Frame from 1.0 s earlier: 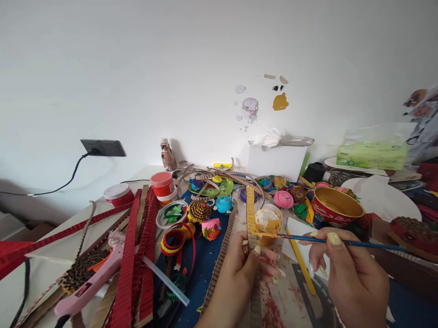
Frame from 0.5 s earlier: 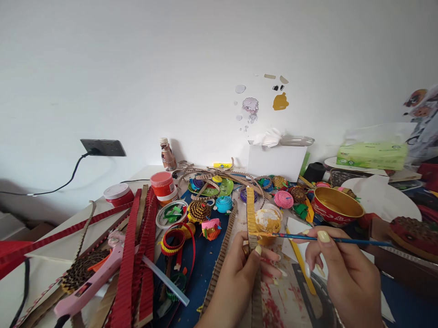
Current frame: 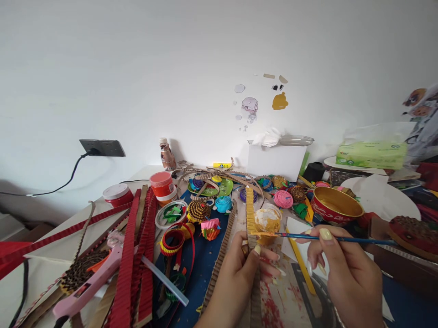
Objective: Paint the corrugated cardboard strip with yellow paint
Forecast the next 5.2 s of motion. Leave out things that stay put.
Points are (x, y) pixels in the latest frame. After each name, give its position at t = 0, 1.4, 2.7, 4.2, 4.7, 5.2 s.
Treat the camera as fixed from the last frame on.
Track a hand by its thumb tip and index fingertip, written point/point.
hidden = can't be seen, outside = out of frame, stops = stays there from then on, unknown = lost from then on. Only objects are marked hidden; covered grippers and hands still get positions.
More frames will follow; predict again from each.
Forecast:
blue-handled paintbrush: (322, 238) (320, 238) (324, 240) (336, 243) (338, 243) (336, 239)
right hand: (321, 235)/(312, 240) (320, 236)/(310, 239) (328, 239)/(311, 237) (338, 239)/(321, 239) (337, 237)/(322, 239) (337, 237)/(319, 237)

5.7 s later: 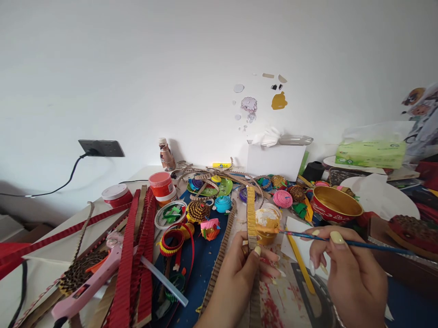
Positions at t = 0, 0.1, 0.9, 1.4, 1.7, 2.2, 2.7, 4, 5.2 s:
blue-handled paintbrush: (333, 241) (337, 242) (338, 244) (335, 243) (333, 239) (337, 242) (330, 238) (324, 238) (328, 235)
right hand: (336, 236)/(318, 237) (338, 236)/(321, 239) (336, 237)/(321, 241) (336, 237)/(320, 239) (335, 236)/(317, 237) (337, 238)/(320, 239) (333, 238)/(316, 237) (328, 238)/(312, 238) (328, 236)/(312, 230)

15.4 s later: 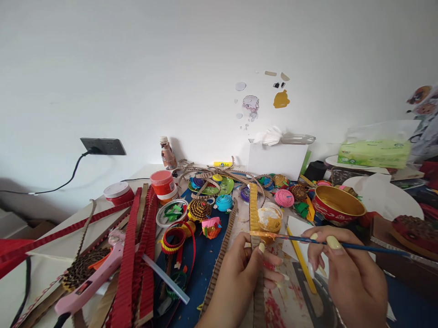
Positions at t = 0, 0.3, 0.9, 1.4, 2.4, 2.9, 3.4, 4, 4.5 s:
corrugated cardboard strip, partly painted yellow: (255, 241) (255, 241) (255, 242) (255, 242) (254, 242) (250, 238) (249, 233) stops
blue-handled paintbrush: (329, 243) (330, 241) (329, 242) (329, 243) (332, 241) (346, 243) (354, 236) (337, 220) (332, 220)
left hand: (267, 243)/(266, 244) (269, 244)/(266, 246) (266, 243)/(265, 245) (266, 243)/(265, 245) (264, 243)/(264, 243) (259, 239)/(261, 240) (261, 236)/(258, 239) (259, 236)/(258, 244) (262, 235)/(261, 243)
right hand: (332, 242)/(314, 242) (332, 240)/(315, 241) (333, 241)/(315, 242) (330, 239)/(313, 239) (334, 239)/(317, 239) (348, 239)/(333, 240) (356, 232)/(340, 231) (338, 217)/(327, 220) (332, 216)/(323, 220)

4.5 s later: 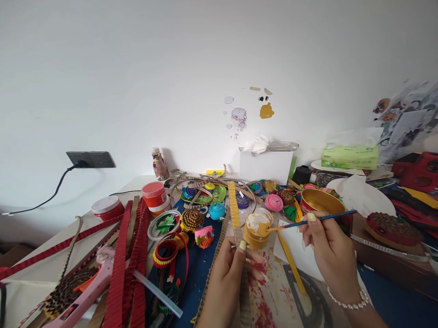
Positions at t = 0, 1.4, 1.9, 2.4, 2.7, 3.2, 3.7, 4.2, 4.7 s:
blue-handled paintbrush: (310, 221) (291, 221) (289, 221) (289, 221) (290, 221) (290, 221) (293, 219) (297, 219) (298, 217)
right hand: (310, 217)/(303, 222) (288, 220)/(282, 225) (287, 220)/(281, 221) (287, 220)/(282, 222) (287, 220)/(282, 222) (287, 219)/(282, 222) (292, 215)/(287, 227) (296, 214)/(291, 228) (298, 210)/(294, 220)

